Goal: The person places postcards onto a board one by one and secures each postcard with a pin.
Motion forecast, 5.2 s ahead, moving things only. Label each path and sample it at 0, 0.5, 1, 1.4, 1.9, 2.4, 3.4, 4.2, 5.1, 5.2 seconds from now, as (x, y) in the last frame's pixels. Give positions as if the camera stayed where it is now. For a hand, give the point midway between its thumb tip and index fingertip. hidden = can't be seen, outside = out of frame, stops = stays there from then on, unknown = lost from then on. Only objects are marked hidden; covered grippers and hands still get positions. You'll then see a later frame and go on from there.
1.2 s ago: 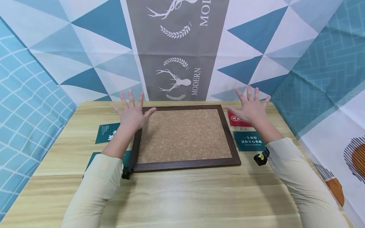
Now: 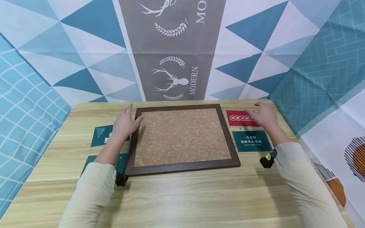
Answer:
red postcard: (242, 118) (242, 118) (242, 118) (242, 118) (242, 118) (241, 116) (240, 114) (230, 111) (214, 109) (213, 109)
left hand: (132, 109) (132, 116) (132, 122) (131, 125) stops
right hand: (249, 107) (256, 114) (258, 120) (255, 122) (253, 123) (256, 117) (255, 110) (245, 107) (232, 105) (231, 105)

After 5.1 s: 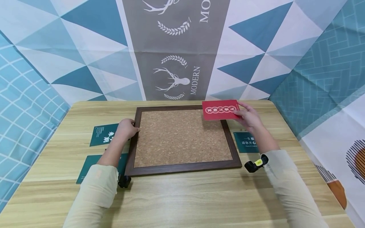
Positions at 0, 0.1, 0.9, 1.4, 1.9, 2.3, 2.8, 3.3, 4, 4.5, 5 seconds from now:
red postcard: (221, 110) (220, 110) (207, 112) (200, 113) (193, 115) (189, 116) (183, 116) (178, 117) (169, 118) (166, 119) (162, 120)
right hand: (234, 105) (233, 105) (221, 107) (213, 108) (206, 110) (201, 111) (195, 112) (189, 112) (180, 113) (176, 115) (173, 116)

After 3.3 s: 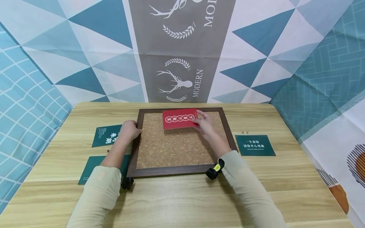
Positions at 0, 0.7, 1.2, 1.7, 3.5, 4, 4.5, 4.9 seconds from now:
red postcard: (180, 119) (172, 120) (168, 121) (165, 121) (162, 125) stops
right hand: (191, 115) (183, 115) (179, 117) (175, 118) (173, 123) (174, 123) (178, 120) (184, 118)

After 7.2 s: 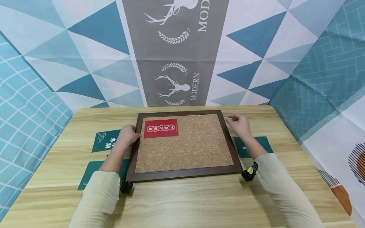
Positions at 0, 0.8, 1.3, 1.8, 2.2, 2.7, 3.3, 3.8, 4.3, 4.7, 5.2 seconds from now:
small metal push pin: (246, 134) (246, 134) (246, 134) (246, 134) (247, 134) (246, 134) (246, 132) (242, 128) (237, 126) (232, 125) (224, 123)
left hand: (133, 131) (133, 131) (134, 131) (133, 131) (133, 131) (133, 131) (133, 131) (133, 131) (135, 128) (139, 126) (144, 126)
right hand: (225, 118) (241, 123) (247, 127) (247, 132) (245, 135) (245, 134) (245, 132) (242, 129) (236, 126) (230, 125) (222, 124)

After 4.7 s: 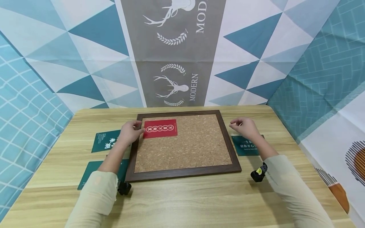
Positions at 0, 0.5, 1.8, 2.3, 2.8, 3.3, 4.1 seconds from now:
small metal push pin: (230, 125) (222, 123) (206, 124) (202, 125) (199, 127) (197, 128) (187, 130)
left hand: (138, 126) (144, 126) (155, 127) (157, 128) (158, 130) (159, 130) (164, 130)
right hand: (229, 125) (220, 124) (204, 124) (199, 127) (196, 128) (194, 129) (183, 131)

